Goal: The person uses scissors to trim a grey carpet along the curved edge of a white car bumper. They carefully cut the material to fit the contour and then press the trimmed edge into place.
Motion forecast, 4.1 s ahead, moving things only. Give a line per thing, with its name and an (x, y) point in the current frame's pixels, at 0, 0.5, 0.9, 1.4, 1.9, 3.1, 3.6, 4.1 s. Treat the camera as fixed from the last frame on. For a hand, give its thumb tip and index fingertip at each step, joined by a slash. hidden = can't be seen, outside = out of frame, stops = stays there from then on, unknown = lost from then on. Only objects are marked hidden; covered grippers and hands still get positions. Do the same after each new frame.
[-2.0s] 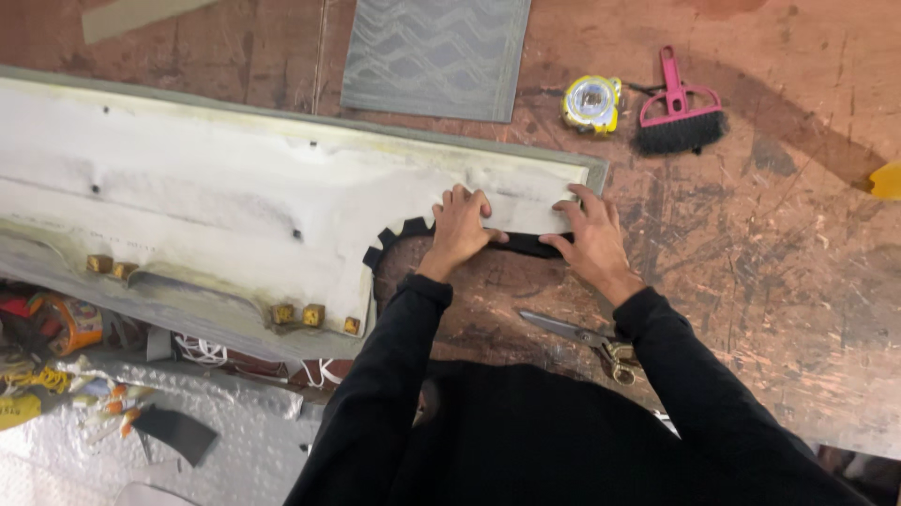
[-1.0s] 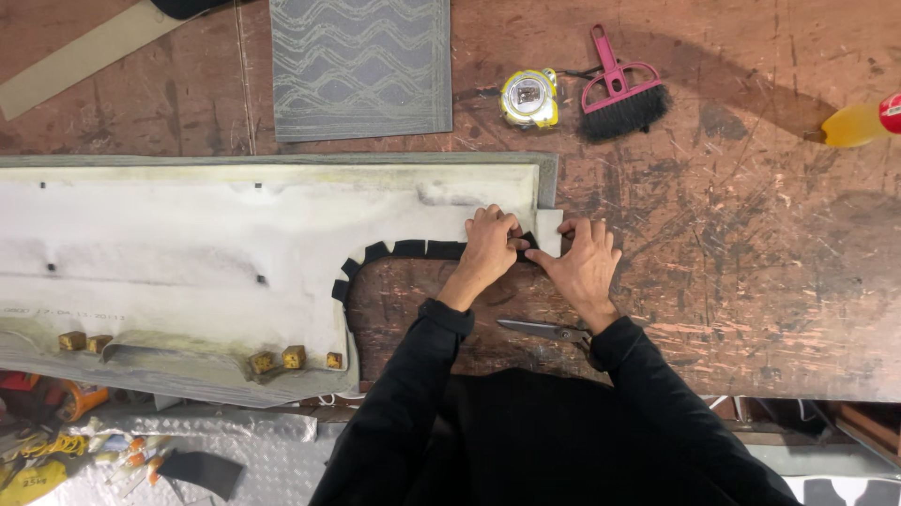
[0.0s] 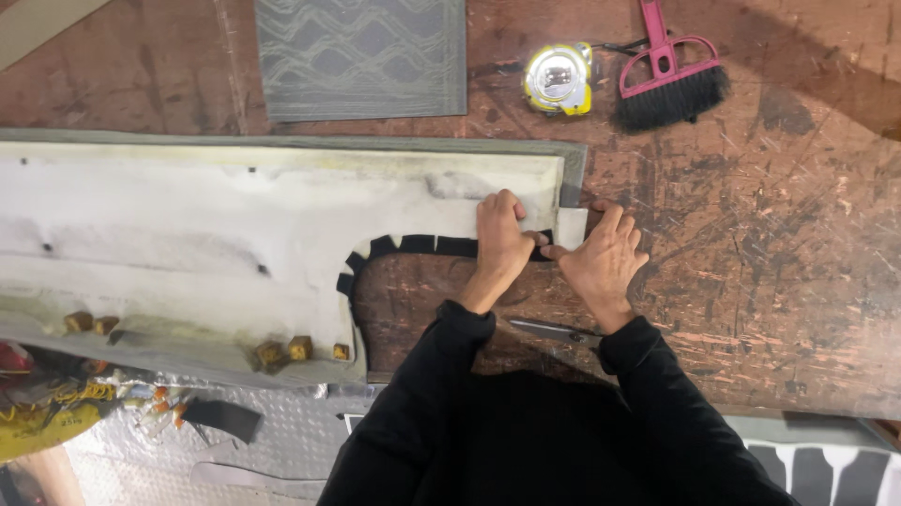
large brass-handled scissors: (574, 335) (574, 335) (574, 335) (574, 335) (594, 345) hidden (574, 320) (580, 339)
grey carpet covering: (183, 357) (169, 354) (175, 354) (177, 460) (145, 481) stops
left hand: (543, 239)/(517, 220) (544, 228)/(517, 220) (537, 235)/(514, 218) (545, 262)/(528, 249) (381, 412)/(388, 403) (364, 402)/(365, 393) (409, 324)/(382, 305) (432, 271)/(403, 234)
right hand: (544, 255)/(598, 213) (539, 251)/(594, 213) (546, 243)/(600, 206) (572, 267)/(605, 213) (595, 302)/(598, 286) (458, 341)/(467, 332) (561, 314)/(578, 301) (557, 329)/(575, 326)

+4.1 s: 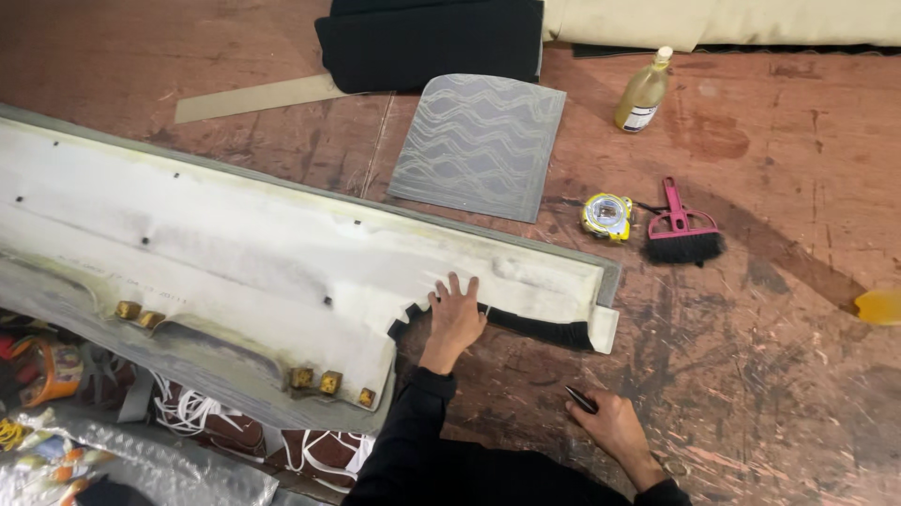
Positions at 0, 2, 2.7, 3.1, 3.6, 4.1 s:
large brass-handled scissors: (594, 410) (592, 389) (260, 300) (291, 271) (282, 304) (303, 453)
grey carpet covering: (211, 363) (211, 363) (148, 310) (169, 276) (163, 266) (160, 262)
left hand: (481, 316)/(473, 277) (351, 347)/(318, 337) (267, 345)/(276, 339) (282, 333)/(293, 332) (268, 325)/(283, 330) (259, 321)/(273, 331)
right hand: (571, 403)/(584, 410) (561, 403)/(578, 403) (276, 307)/(287, 292) (303, 299)/(313, 280) (317, 288)/(325, 293) (280, 468)/(314, 447)

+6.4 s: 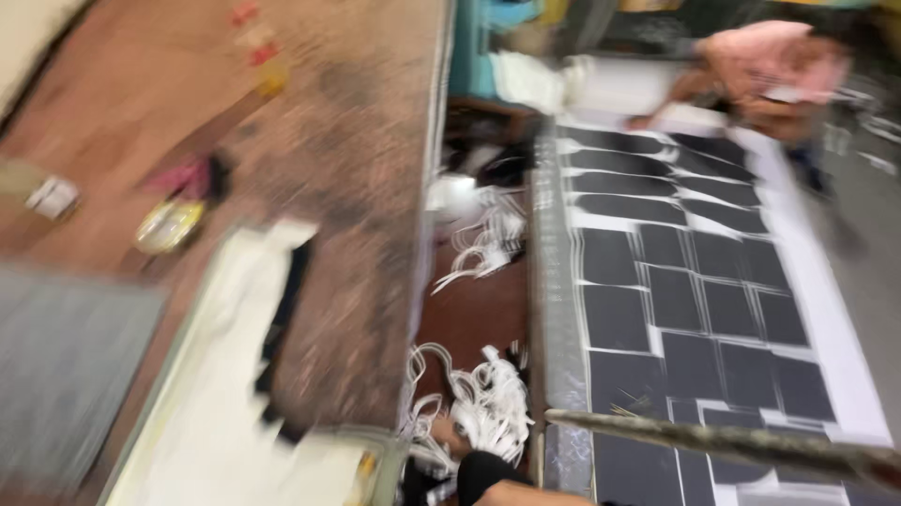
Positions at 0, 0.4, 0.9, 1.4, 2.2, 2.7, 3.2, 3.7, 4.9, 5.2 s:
large brass-handled scissors: hidden (543, 447) (505, 485) (506, 487) (500, 476) (487, 483) (460, 482) (433, 477) (432, 385) outside
left hand: (407, 453)/(416, 450) outside outside outside outside outside outside outside outside outside
right hand: outside (584, 456)/(559, 436) (532, 496)/(528, 471) (534, 495)/(521, 476) (531, 482)/(515, 462) (518, 490)/(503, 471) (491, 486)/(471, 469) (468, 469)/(443, 455) (465, 385)/(430, 393) outside

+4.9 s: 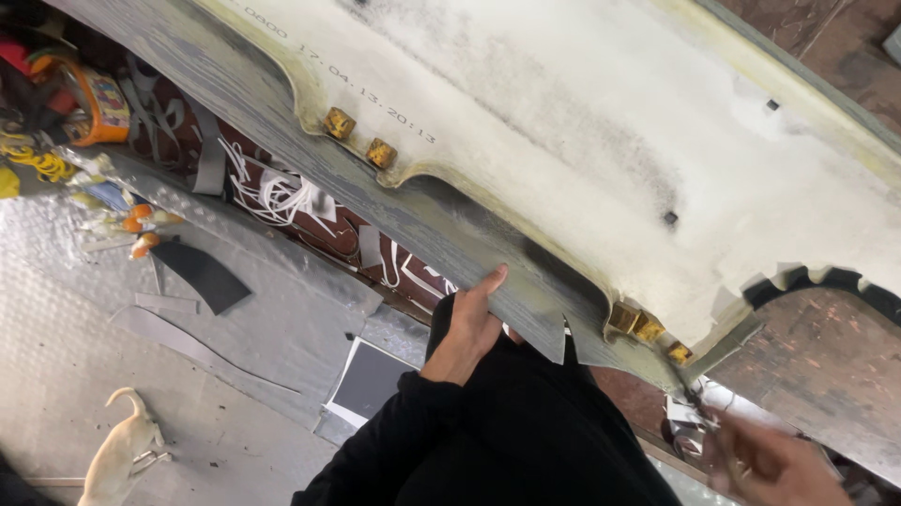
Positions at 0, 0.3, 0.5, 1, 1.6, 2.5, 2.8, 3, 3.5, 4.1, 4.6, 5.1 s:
large brass-handled scissors: (711, 422) (574, 165) (533, 165) (540, 156) (541, 154) (621, 399) (606, 373) (606, 372) (614, 361) (631, 357) (602, 330) (578, 309)
grey carpet covering: (486, 256) (489, 265) (487, 265) (493, 253) (493, 255) (491, 266) (496, 265) (493, 265) (493, 261) (508, 268) (500, 256) (502, 258)
left hand: (499, 270)/(498, 273) (507, 280)/(505, 265) (514, 278)/(511, 265) (531, 269)/(523, 254) (530, 281)/(524, 272) (553, 320)/(552, 317) (554, 321)/(551, 316) (554, 320)/(550, 312) (556, 319)/(544, 305) (567, 325)/(539, 307) (557, 316)/(558, 300) (568, 322)/(573, 305)
right hand: (700, 463)/(696, 406) (557, 213)/(583, 160) (531, 208)/(551, 157) (536, 202)/(557, 150) (534, 199)/(556, 146) (645, 456)/(634, 418) (627, 417)/(613, 382) (631, 411)/(610, 382) (648, 408)/(633, 375) (667, 407)/(658, 372) (644, 368)/(637, 341) (614, 344)/(611, 319)

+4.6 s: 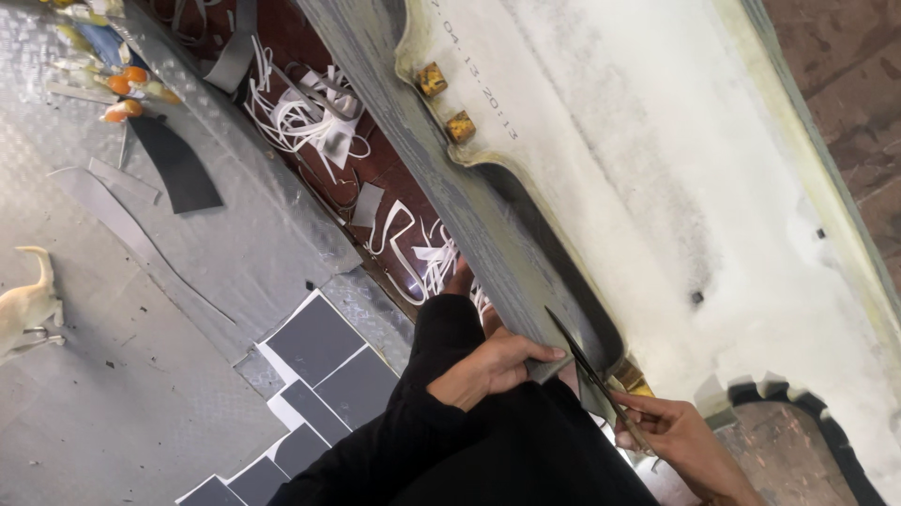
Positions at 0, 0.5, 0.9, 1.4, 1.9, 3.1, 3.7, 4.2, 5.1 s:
large brass-handled scissors: (594, 378) (583, 351) (562, 317) (527, 255) (508, 233) (703, 190) (718, 190) (718, 190) (725, 208)
grey carpet covering: (518, 264) (517, 266) (519, 262) (530, 264) (541, 278) (520, 255) (513, 231) (509, 222) (522, 252)
left hand: (560, 348)/(557, 330) (566, 358)/(569, 340) (563, 362)/(571, 338) (570, 374)/(581, 351) (561, 387)/(557, 354) (442, 260)/(420, 233) (526, 226)/(527, 223) (533, 211)/(526, 212) (538, 217)/(526, 215)
right hand: (614, 426)/(612, 397) (598, 394)/(598, 368) (581, 354)/(581, 324) (549, 291)/(549, 263) (540, 267)/(538, 238) (687, 238)/(691, 205) (550, 171)/(550, 155) (547, 168)/(548, 147) (679, 162)/(703, 149)

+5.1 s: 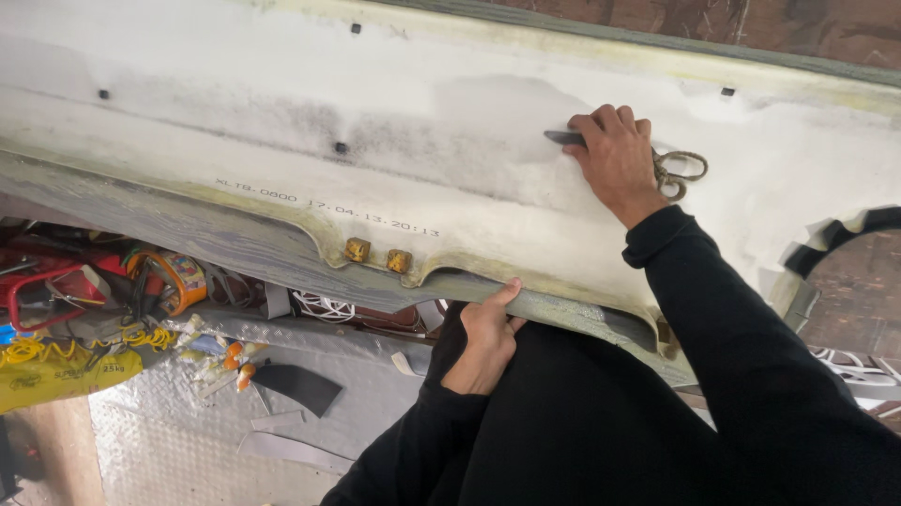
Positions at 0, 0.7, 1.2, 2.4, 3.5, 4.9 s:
large brass-handled scissors: (631, 155) (599, 391) (525, 375) (529, 370) (534, 356) (534, 352)
left hand: (515, 279)/(509, 280) (518, 284)/(518, 291) stops
right hand: (568, 151)/(574, 128) (593, 338)/(574, 362) (540, 331)/(519, 351) (549, 329)/(528, 351) (547, 311)/(530, 334) (546, 312)/(530, 335)

